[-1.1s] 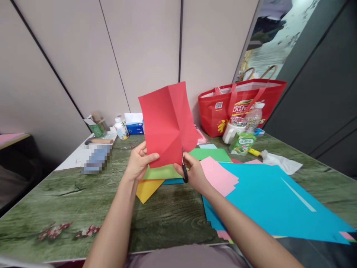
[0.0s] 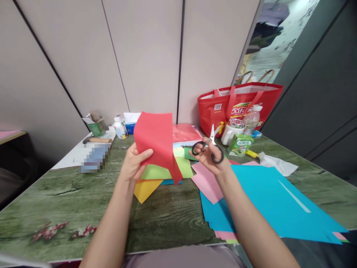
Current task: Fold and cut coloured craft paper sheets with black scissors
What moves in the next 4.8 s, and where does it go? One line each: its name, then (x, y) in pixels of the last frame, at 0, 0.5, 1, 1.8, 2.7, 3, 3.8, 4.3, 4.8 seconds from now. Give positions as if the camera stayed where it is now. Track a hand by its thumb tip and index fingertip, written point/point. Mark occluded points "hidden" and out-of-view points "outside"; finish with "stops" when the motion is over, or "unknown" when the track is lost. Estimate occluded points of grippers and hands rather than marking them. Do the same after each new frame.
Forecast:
red paper sheet: (158, 141) (164, 139) (170, 139) (160, 142) (164, 148) (168, 147) (172, 150) stops
black-handled scissors: (210, 145) (191, 154) (205, 144) (225, 152) (231, 155) (205, 145) (204, 146) (202, 147) (205, 145)
left hand: (155, 151)/(150, 140) (160, 158)/(159, 149) (153, 149)/(153, 144) (152, 148)/(152, 142) (159, 151)/(158, 146) (161, 147)/(159, 142) (157, 152)/(158, 153) stops
right hand: (209, 148)/(201, 148) (185, 155)/(181, 154) (193, 148)/(197, 142) (220, 153)/(224, 149) (225, 158)/(230, 155) (202, 141)/(199, 146) (192, 149)/(198, 146) (191, 150)/(195, 147) (195, 145)/(198, 143)

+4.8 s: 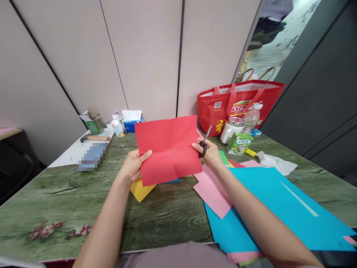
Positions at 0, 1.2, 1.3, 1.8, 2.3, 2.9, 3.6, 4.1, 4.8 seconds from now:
red paper sheet: (169, 149) (157, 137) (154, 137) (155, 138) (159, 139) (161, 140) (166, 144) stops
black-handled scissors: (204, 144) (177, 170) (175, 172) (182, 169) (178, 169) (179, 171) stops
left hand: (154, 153)/(154, 150) (143, 145)/(142, 142) (140, 144)/(138, 141) (143, 146)/(142, 144) (146, 147)/(144, 144) (147, 147)/(147, 144) (153, 151)/(153, 149) stops
right hand: (194, 144)/(197, 142) (169, 185)/(168, 175) (169, 183)/(168, 176) (178, 183)/(168, 158) (171, 179)/(166, 164) (171, 182)/(171, 174) (170, 183)/(167, 169) stops

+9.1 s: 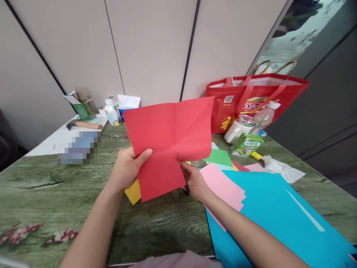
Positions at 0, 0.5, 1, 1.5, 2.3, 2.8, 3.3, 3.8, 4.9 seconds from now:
right hand: (169, 188)/(171, 173) (168, 185)/(171, 173) (168, 184)/(170, 172) (168, 184)/(170, 172) (169, 184)/(170, 173) (168, 183)/(171, 173) stops

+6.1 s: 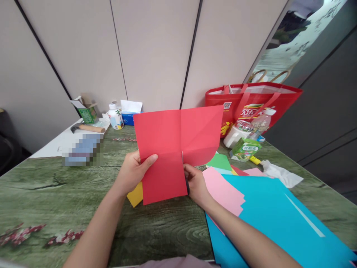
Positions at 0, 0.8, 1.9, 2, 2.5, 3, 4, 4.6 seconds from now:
red paper sheet: (177, 150) (177, 154) (175, 155) (175, 155) (175, 155) (174, 155) (166, 160) (166, 160)
black-handled scissors: (185, 174) (185, 173) (183, 163) (183, 163) (183, 163) (183, 163) (182, 170) (183, 174)

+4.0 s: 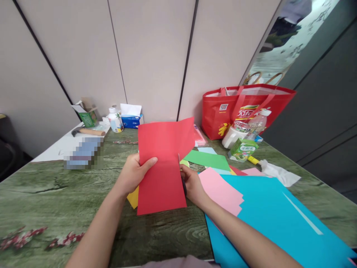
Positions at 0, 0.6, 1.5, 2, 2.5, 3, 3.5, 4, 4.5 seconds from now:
red paper sheet: (165, 161) (165, 162) (164, 161) (159, 172) (171, 163) (168, 167) (162, 151) (169, 157) (171, 160)
black-handled scissors: (181, 170) (181, 174) (182, 178) (200, 153) (206, 152) (207, 153) (188, 170) (181, 173) (182, 166)
left hand: (158, 159)/(157, 161) (159, 158)/(157, 159) (157, 159)/(157, 155) (156, 163)/(159, 159) (154, 155)/(155, 157) (151, 154)/(150, 151) (145, 147)/(142, 145) (154, 152)/(153, 150) (157, 153)/(155, 151)
right hand: (168, 183)/(171, 175) (168, 185)/(172, 176) (169, 184)/(172, 174) (196, 150)/(194, 150) (195, 154)/(198, 150) (196, 154)/(198, 150) (179, 176)/(181, 168) (170, 185)/(168, 174) (171, 184)/(170, 171)

